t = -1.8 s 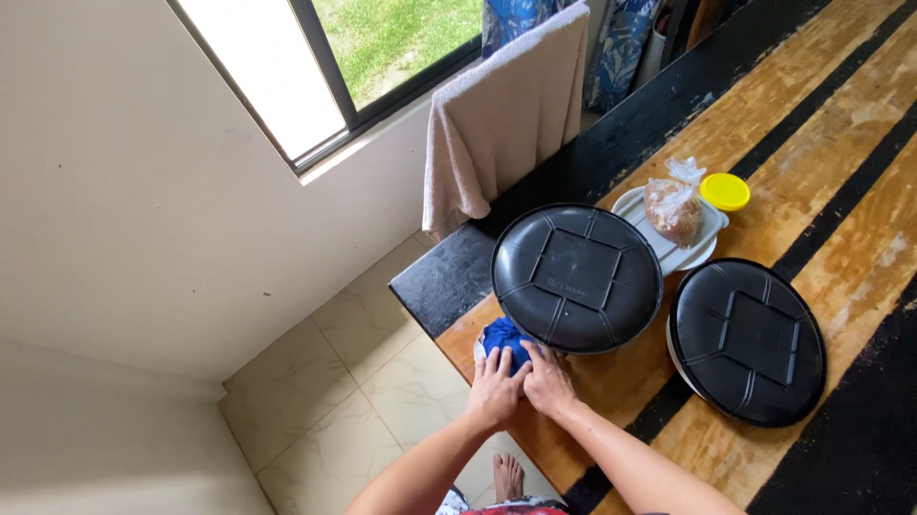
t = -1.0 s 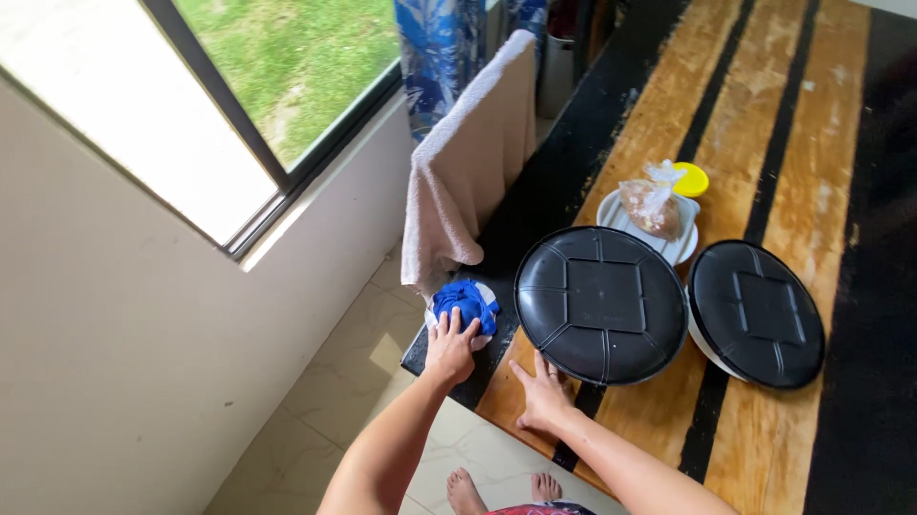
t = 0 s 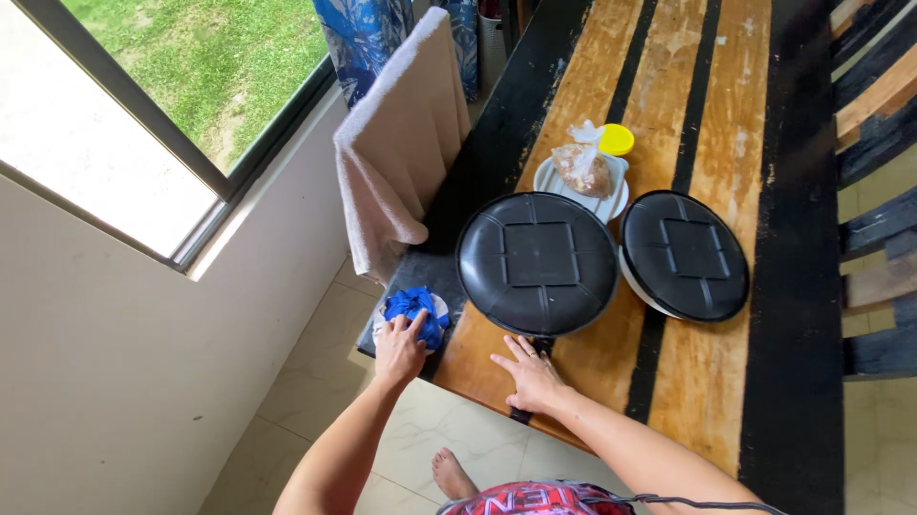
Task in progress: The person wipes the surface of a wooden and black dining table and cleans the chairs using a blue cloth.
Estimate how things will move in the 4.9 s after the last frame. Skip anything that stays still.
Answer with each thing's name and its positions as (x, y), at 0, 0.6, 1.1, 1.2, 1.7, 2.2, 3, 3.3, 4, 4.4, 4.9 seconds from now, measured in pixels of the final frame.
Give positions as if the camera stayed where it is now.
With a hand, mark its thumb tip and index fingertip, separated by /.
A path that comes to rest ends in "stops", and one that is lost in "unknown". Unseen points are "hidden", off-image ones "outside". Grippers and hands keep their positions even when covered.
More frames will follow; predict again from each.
blue and white cloth: (411, 318) (575, 373) (618, 417) (593, 405) (429, 348) (451, 355) (741, 426) (799, 486) (500, 389) (596, 356) (750, 394)
left hand: (425, 345)/(426, 315) (588, 405)/(594, 370) (626, 456)/(643, 417) (602, 457)/(613, 412) (442, 376)/(444, 342) (464, 380)/(465, 346) (761, 455)/(764, 429) outside/(832, 488) (524, 396)/(510, 362) (620, 377)/(609, 342) (768, 425)/(768, 386)
right hand: (510, 404)/(493, 356) (650, 405)/(630, 382) (648, 406)/(631, 393) (643, 407)/(623, 394) (620, 416)/(598, 407) (627, 421)/(616, 403) (792, 444)/(768, 401) (782, 436)/(758, 389) (789, 449)/(762, 382) (788, 420)/(747, 379) (828, 385)/(791, 362)

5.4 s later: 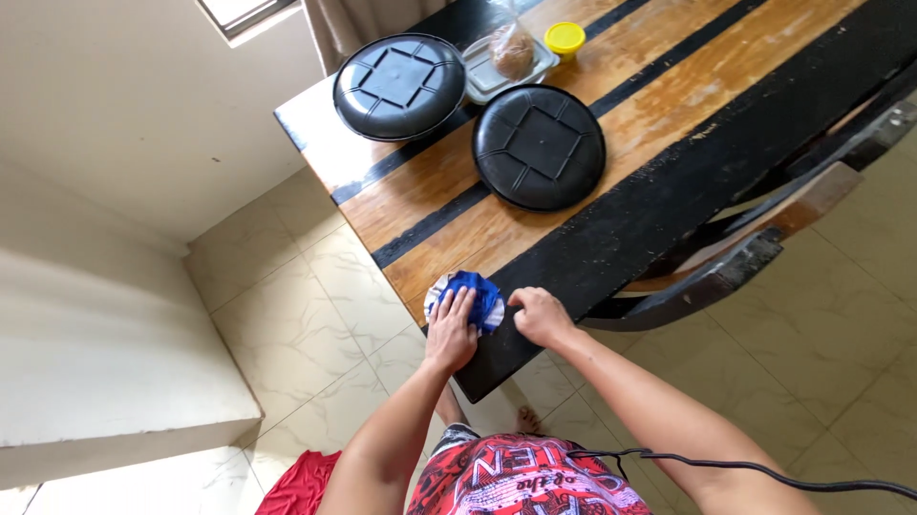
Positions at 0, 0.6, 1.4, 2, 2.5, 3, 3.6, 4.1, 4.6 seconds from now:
blue and white cloth: (464, 303) (532, 274) (525, 273) (505, 305) (482, 303) (520, 301) (458, 289) (387, 227) (451, 316)
left hand: (472, 328)/(476, 293) (457, 313)/(460, 274) (464, 298)/(476, 279) (505, 335)/(525, 314) (488, 326)/(502, 306) (530, 329)/(542, 307) (449, 314)/(469, 306) (399, 254)/(404, 237) (436, 335)/(458, 327)
right hand: (521, 309)/(513, 302) (526, 304)/(520, 280) (508, 303)/(512, 276) (545, 303)/(534, 289) (568, 316)/(556, 292) (570, 305)/(564, 290) (492, 289)/(505, 257) (468, 301)/(487, 250) (502, 268)/(512, 263)

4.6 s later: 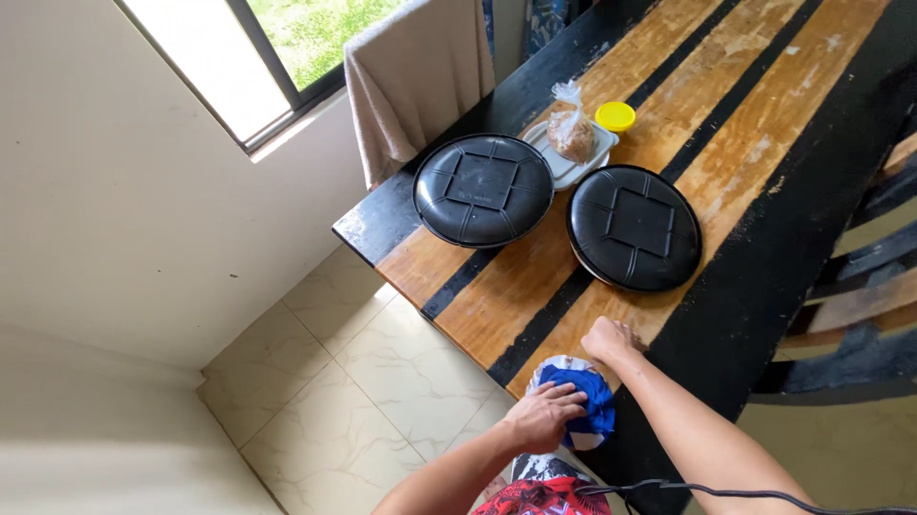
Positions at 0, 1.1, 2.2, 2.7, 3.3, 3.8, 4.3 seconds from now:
blue and white cloth: (572, 402) (550, 375) (398, 240) (413, 274) (540, 323) (558, 366) (438, 282)
left hand: (562, 427)/(583, 414) (542, 411)/(563, 394) (403, 255)/(414, 245) (420, 296)/(426, 282) (565, 352)/(555, 333) (565, 404)/(571, 379) (454, 293)/(454, 273)
right hand: (593, 337)/(597, 329) (520, 299)/(527, 282) (490, 330)/(511, 286) (515, 345)/(521, 304) (617, 381)/(621, 340) (645, 392)/(644, 350) (648, 403)/(643, 354)

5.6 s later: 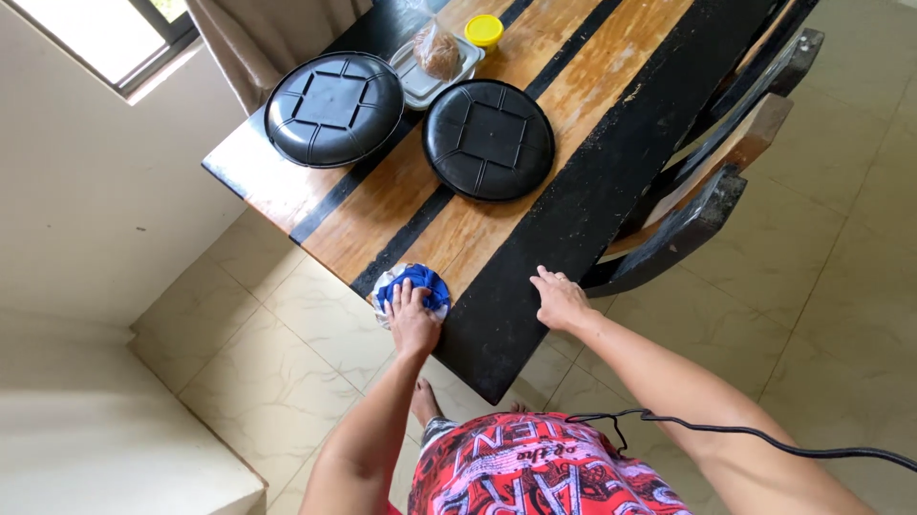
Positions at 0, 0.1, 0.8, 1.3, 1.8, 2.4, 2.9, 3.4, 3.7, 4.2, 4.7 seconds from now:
blue and white cloth: (411, 295) (426, 301) (457, 275) (462, 289) (456, 308) (492, 285) (512, 295) (399, 285) (427, 265) (470, 302) (461, 291)
left hand: (429, 311)/(428, 292) (446, 316)/(444, 299) (478, 298)/(473, 272) (490, 313)/(480, 290) (478, 340)/(474, 316) (520, 302)/(512, 283) (527, 318)/(532, 297) (412, 301)/(415, 280) (453, 285)/(444, 263) (485, 330)/(485, 309) (466, 303)/(469, 279)
right hand: (548, 303)/(535, 275) (548, 300)/(534, 272) (558, 291)/(547, 268) (548, 302)/(555, 280) (558, 296)/(558, 296) (564, 273)/(554, 252) (552, 275)/(552, 250) (539, 294)/(544, 260) (529, 303)/(534, 273) (526, 276)/(538, 264) (550, 302)/(545, 279)

